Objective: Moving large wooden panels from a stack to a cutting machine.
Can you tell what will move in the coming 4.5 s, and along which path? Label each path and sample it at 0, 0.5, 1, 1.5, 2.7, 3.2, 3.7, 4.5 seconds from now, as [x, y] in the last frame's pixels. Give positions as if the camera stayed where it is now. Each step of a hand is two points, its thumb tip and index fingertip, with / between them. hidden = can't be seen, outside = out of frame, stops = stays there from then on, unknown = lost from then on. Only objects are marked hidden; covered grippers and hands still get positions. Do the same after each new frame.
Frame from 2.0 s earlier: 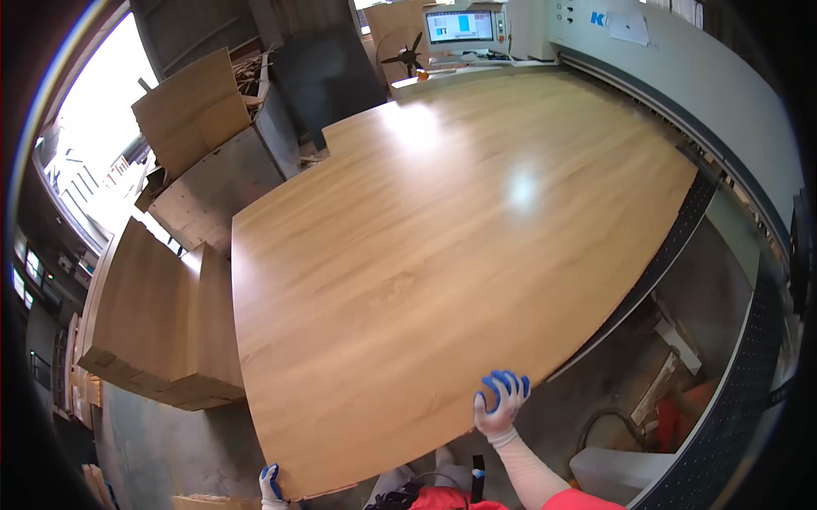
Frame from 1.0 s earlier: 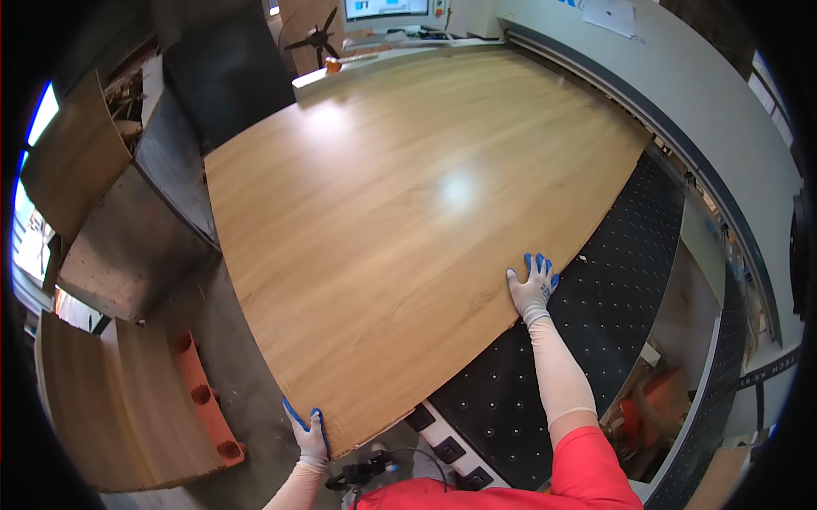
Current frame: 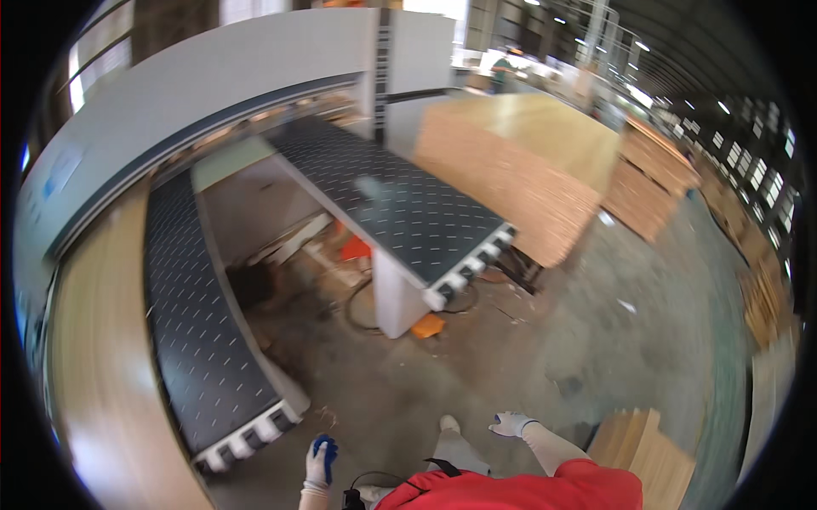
large light wood-grain panel: [543, 127] [543, 127] [543, 127] [603, 136] [571, 119] [586, 143] [538, 177] [426, 290]
left hand: [323, 443]/[324, 437] [543, 309]/[541, 302] [592, 232]/[593, 224] [601, 208]/[604, 204] [555, 180]/[558, 187] [585, 228]/[583, 228] [576, 293]/[571, 289] [386, 477]/[389, 464]
right hand: [489, 429]/[498, 418] [564, 423]/[565, 425] [590, 377]/[591, 385] [602, 326]/[602, 336] [564, 180]/[559, 186] [599, 225]/[590, 229] [648, 193]/[639, 196] [627, 295]/[617, 295]

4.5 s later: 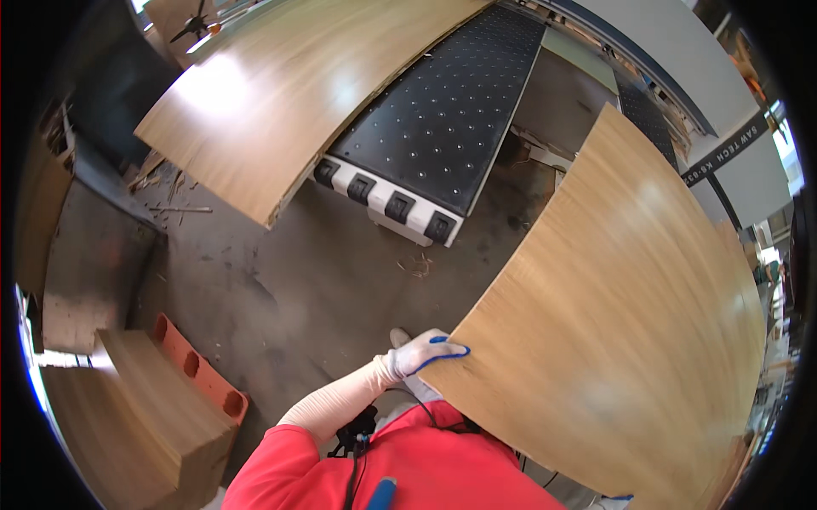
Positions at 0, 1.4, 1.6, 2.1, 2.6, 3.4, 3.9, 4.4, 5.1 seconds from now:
large light wood-grain panel: [632, 306] [606, 374] [622, 419] [635, 410] [668, 477] [670, 491] [612, 388] [595, 328] [577, 243]
left hand: [452, 357]/[470, 354] [423, 291]/[442, 268] [464, 330]/[477, 299] [475, 309]/[463, 290] [497, 351]/[479, 337] [500, 488]/[506, 469] [422, 379]/[441, 387] [443, 466]/[444, 457] [500, 460]/[504, 434]
right hand: [642, 497]/[638, 489] [348, 396]/[358, 393] [357, 492]/[355, 487] outside outside outside outside/[586, 508] [429, 500]/[421, 477] [669, 343]/[669, 348]

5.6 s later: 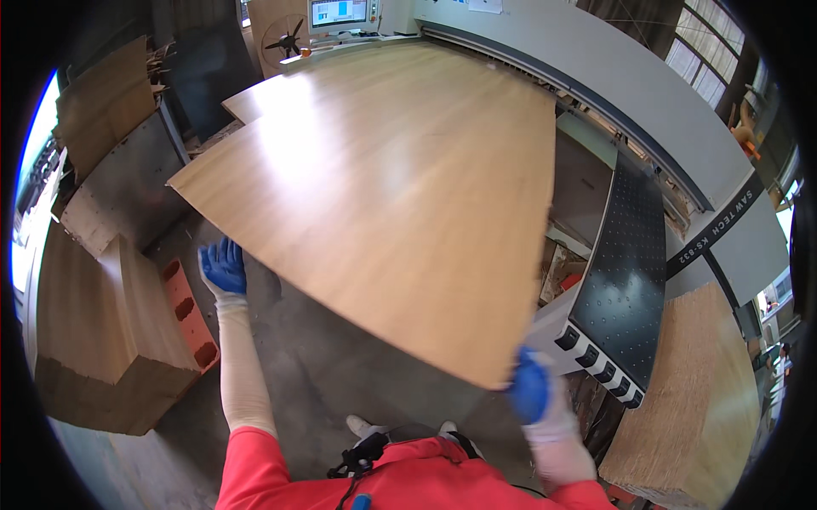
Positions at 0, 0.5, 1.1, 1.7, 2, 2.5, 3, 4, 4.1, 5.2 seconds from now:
large light wood-grain panel: [402, 172] [352, 139] [364, 105] [368, 98] [370, 96] [365, 89] [408, 91] stops
large light wood-grain panel: [728, 402] [728, 402] [728, 402] [728, 402] [728, 402] [728, 402] [728, 402] [728, 402] [728, 402] [748, 422]
left hand: [214, 246]/[229, 234] [240, 276]/[242, 272] [252, 251]/[250, 250] [300, 179]/[280, 177] [304, 172]/[284, 171] [301, 224]/[311, 223] [410, 245]/[417, 247] [665, 475]/[671, 478] [669, 481]/[675, 484] [697, 447]/[693, 445]
right hand: [529, 351]/[511, 354] [384, 209]/[413, 200] [408, 155]/[423, 147] [422, 119]/[433, 114] [425, 113]/[437, 110] [405, 181]/[416, 171] [471, 383]/[484, 393] [543, 508]/outside outside [667, 471]/[663, 462]

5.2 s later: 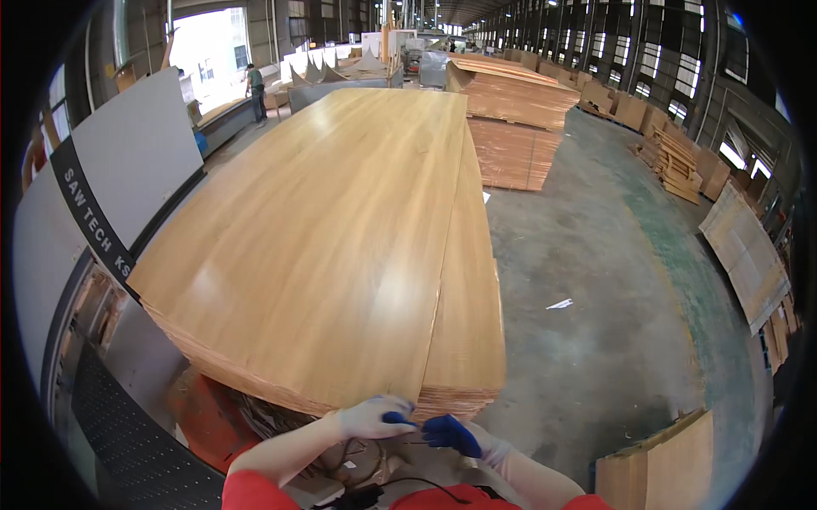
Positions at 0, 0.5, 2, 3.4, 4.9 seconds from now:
large light wood-grain panel: [338, 210] [331, 197] outside outside outside
left hand: [411, 424]/[404, 425] [354, 374]/[372, 375] unknown
right hand: [447, 417]/[428, 424] [381, 386]/[374, 393] outside unknown

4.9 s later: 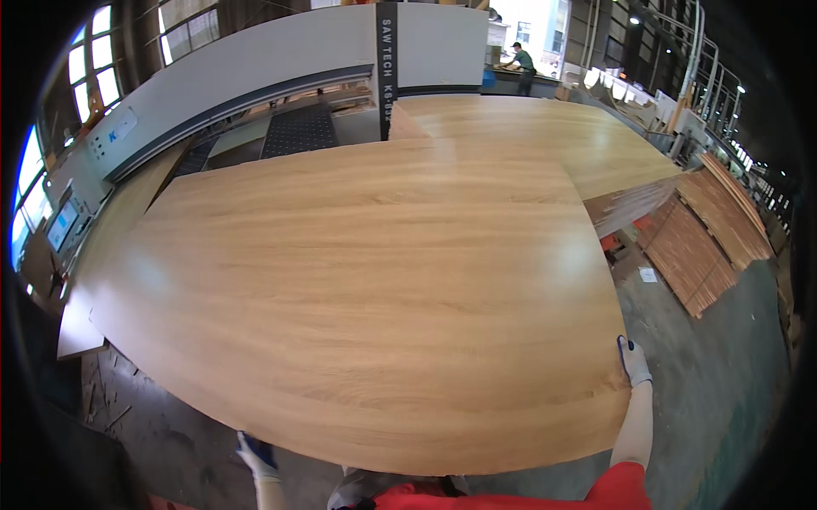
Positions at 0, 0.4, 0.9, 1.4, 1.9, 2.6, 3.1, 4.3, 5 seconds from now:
large light wood-grain panel: [377, 280] [293, 295] [204, 297] [167, 293] [169, 264] [86, 315] [86, 320] [93, 280] [109, 273]
left hand: [236, 428]/[241, 422] [252, 424]/[259, 418] [214, 417]/[227, 406] [239, 444]/[244, 438] [205, 398]/[210, 391] [95, 423]/[94, 413] [125, 426]/[126, 423] [101, 358]/[98, 367] [121, 384]/[127, 381]
right hand: [620, 340]/[623, 345] [610, 359]/[597, 360] [360, 390]/[353, 384] [190, 447]/[194, 444] [359, 234]/[369, 236] [174, 306]/[178, 316] [133, 341]/[137, 327] [118, 272]/[121, 261] [128, 276]/[132, 264]

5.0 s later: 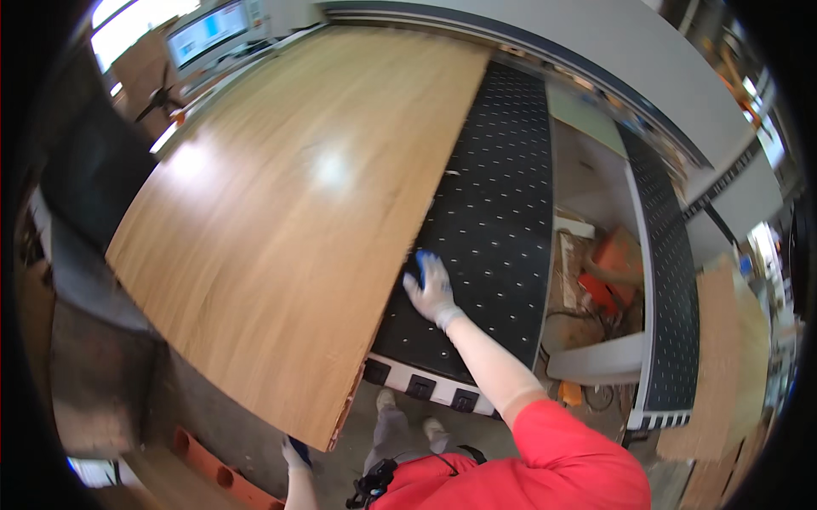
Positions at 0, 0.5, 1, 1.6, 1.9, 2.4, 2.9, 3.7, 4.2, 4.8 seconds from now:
large light wood-grain panel: [300, 185] [462, 155] stops
large light wood-grain panel: [751, 357] [751, 357] [751, 357] [751, 357] [747, 396] [750, 388] [743, 374] [751, 378] [723, 397] [676, 393]
left hand: [283, 429]/[293, 419] [397, 405]/[403, 412] [573, 431]/[568, 435] [693, 475]/[698, 469] [711, 462]/[716, 460] [712, 466]/[715, 463] [719, 439]/[720, 437] [728, 416]/[725, 420] [686, 472]/[683, 472] outside
right hand: [407, 280]/[422, 254] [574, 465]/[587, 460] outside/[631, 507] outside outside [696, 488]/[696, 488] [713, 461]/[711, 458] [730, 427]/[725, 427] [689, 484]/[688, 475] [678, 505]/[677, 498]

